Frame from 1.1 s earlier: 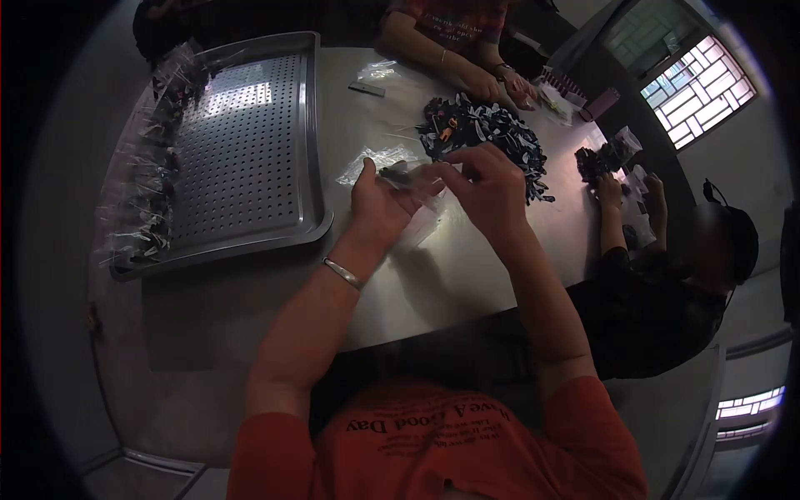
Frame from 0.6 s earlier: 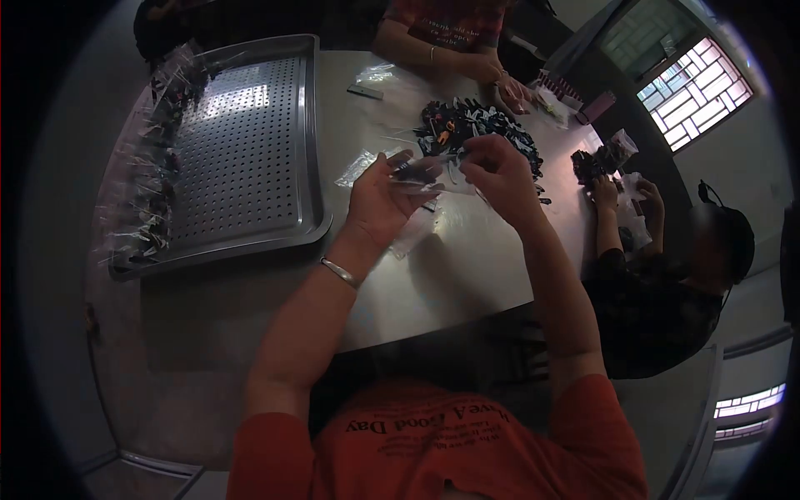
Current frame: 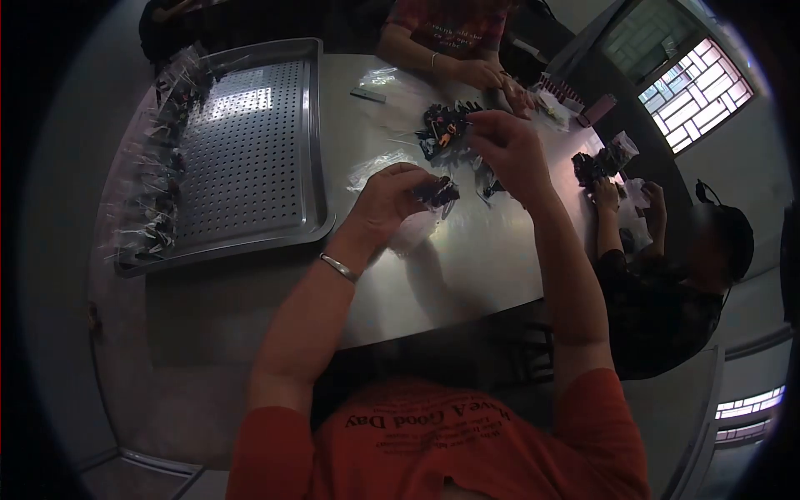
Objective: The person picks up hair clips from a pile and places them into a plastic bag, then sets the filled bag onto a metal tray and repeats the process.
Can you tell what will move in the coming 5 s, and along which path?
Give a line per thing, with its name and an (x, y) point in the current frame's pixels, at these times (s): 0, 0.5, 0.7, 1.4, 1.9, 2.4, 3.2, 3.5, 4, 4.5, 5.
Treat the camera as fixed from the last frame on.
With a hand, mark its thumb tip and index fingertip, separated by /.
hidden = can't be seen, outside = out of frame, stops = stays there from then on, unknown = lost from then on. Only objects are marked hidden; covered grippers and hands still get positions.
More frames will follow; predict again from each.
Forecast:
clear plastic bag filled with hair clips: (434, 194) (387, 196) (257, 180) (133, 215) (152, 232) (161, 229) stops
empty clear plastic bag: hidden hidden (386, 172) (386, 172) (386, 172) (387, 169) (393, 146) (378, 154) (384, 161) (387, 175) (387, 175)
left hand: (418, 172)/(426, 168) (402, 170)/(396, 168) (257, 155)/(254, 156) (142, 215)/(108, 218) (179, 236)/(178, 229) (369, 167)/(352, 134) (404, 153)/(403, 165) (397, 154)/(395, 168) (392, 140)/(418, 146) (380, 156)/(402, 151) (387, 148)/(407, 146)
right hand: (470, 139)/(468, 121) (483, 150)/(480, 129) (488, 188)/(485, 173) (472, 222)/(468, 213) (432, 190)/(437, 168) (422, 151)/(419, 147) (447, 144)/(431, 148) (421, 184)/(431, 135) (424, 171)/(419, 159) (420, 173)/(425, 158) (416, 179)/(416, 164)

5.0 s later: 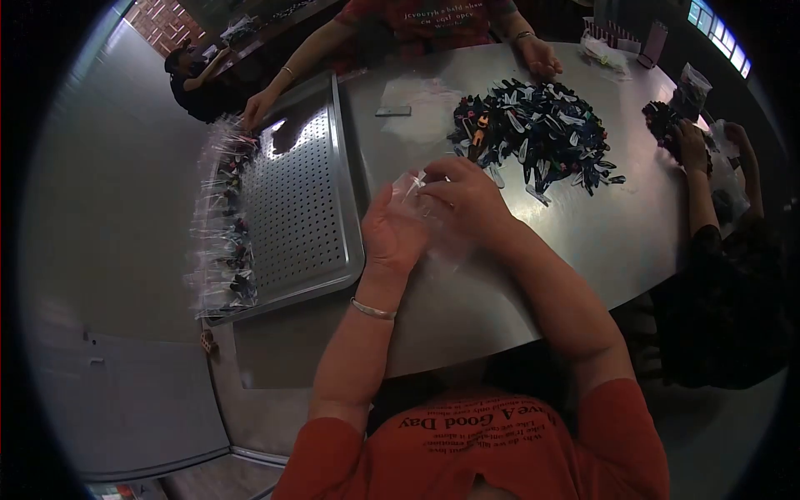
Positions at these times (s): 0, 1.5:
right hand: (433, 204)/(425, 190) (456, 193)/(454, 160)

